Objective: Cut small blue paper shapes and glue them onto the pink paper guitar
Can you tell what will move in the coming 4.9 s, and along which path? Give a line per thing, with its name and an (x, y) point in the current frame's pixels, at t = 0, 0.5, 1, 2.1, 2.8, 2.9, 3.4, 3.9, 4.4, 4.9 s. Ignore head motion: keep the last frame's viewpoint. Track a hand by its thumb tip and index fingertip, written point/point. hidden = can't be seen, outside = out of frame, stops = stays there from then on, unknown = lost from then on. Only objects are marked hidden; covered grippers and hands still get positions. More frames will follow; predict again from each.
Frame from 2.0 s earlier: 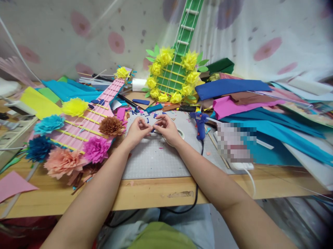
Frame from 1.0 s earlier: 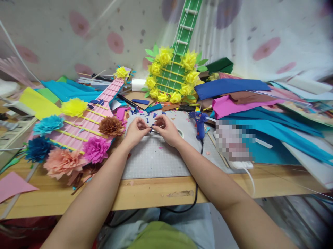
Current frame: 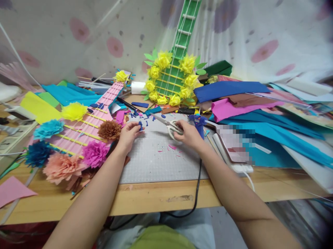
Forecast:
white-handled scissors: (169, 124) (166, 132) (166, 136) stops
left hand: (142, 126)/(139, 125) (145, 126)/(143, 125) (147, 128)/(145, 127) (147, 129)/(146, 127) stops
right hand: (174, 133)/(174, 127) (166, 139)/(171, 136) (165, 144)/(170, 140) stops

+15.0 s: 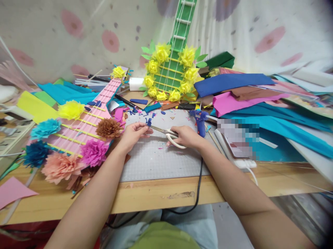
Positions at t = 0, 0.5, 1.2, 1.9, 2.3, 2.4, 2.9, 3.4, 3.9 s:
small blue paper piece: (149, 122) (150, 123) (149, 121) (145, 120) (153, 131) (153, 131) (149, 121) (145, 123) (142, 121)
left hand: (151, 127)/(148, 127) (150, 128)/(147, 128) (151, 127)/(148, 128) (145, 125)/(142, 124) (148, 135)/(148, 134) (148, 135)/(148, 134) (146, 122)/(145, 121) (145, 121)/(143, 123) (140, 120)/(137, 121)
right hand: (166, 143)/(172, 137) (166, 143)/(172, 137) (166, 143)/(171, 137) (168, 137)/(172, 131) (164, 127)/(164, 121) (157, 128)/(157, 119) (151, 120)/(158, 115) (145, 122)/(154, 119) (196, 132)/(208, 139)

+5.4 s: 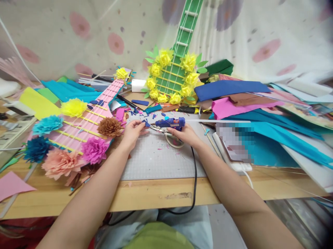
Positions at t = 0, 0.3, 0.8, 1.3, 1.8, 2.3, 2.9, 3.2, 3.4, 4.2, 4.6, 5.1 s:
small blue paper piece: (147, 124) (147, 124) (148, 125) (149, 127) (150, 128) (151, 128) (151, 129) (152, 129) (153, 129) (147, 122) (154, 127) (157, 129)
blue hot glue gun: (172, 124) (172, 124) (172, 124) (171, 124) (172, 124) (172, 123) (172, 123) (172, 123) (177, 119) (187, 117) stops
left hand: (146, 123)/(143, 123) (147, 123)/(143, 123) (148, 123)/(144, 124) (149, 124)/(146, 125) (150, 125)/(147, 126) (151, 126)/(148, 127) (152, 127)/(148, 128) (154, 128)/(150, 128) (155, 128)/(151, 128) (146, 122)/(143, 122) (155, 126)/(151, 126) (158, 128)/(154, 129)
right hand: (167, 129)/(169, 131) (167, 129)/(168, 132) (167, 129)/(168, 132) (166, 129)/(169, 133) (166, 129)/(169, 132) (167, 128)/(169, 132) (167, 129)/(169, 131) (167, 128)/(169, 131) (171, 123)/(175, 129) (184, 128)/(192, 123) (167, 130)/(170, 127) (161, 133)/(165, 127)

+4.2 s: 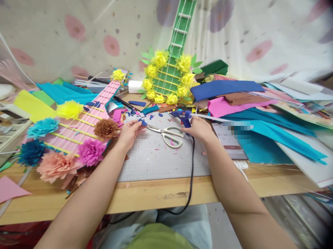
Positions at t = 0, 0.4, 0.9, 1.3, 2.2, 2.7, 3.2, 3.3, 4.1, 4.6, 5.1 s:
small blue paper piece: (144, 123) (151, 128) (154, 130) (154, 130) (152, 129) (152, 129) (153, 131) (153, 131) (154, 129) (155, 130) (153, 128)
left hand: (143, 122)/(140, 123) (152, 126)/(148, 127) (155, 128)/(151, 129) (155, 129)/(152, 129) (155, 131)/(151, 129) (156, 132)/(151, 130) (158, 134)/(153, 132) (158, 134)/(153, 131) (157, 131)/(149, 126) (157, 132)/(149, 126) (155, 129)/(147, 126)
right hand: (181, 128)/(189, 123) (164, 130)/(167, 128) (157, 133)/(161, 128) (157, 133)/(162, 128) (157, 135)/(163, 127) (155, 133)/(161, 128) (155, 133)/(161, 127) (156, 134)/(161, 127) (156, 130)/(163, 125) (156, 132)/(162, 124) (165, 127)/(168, 122)

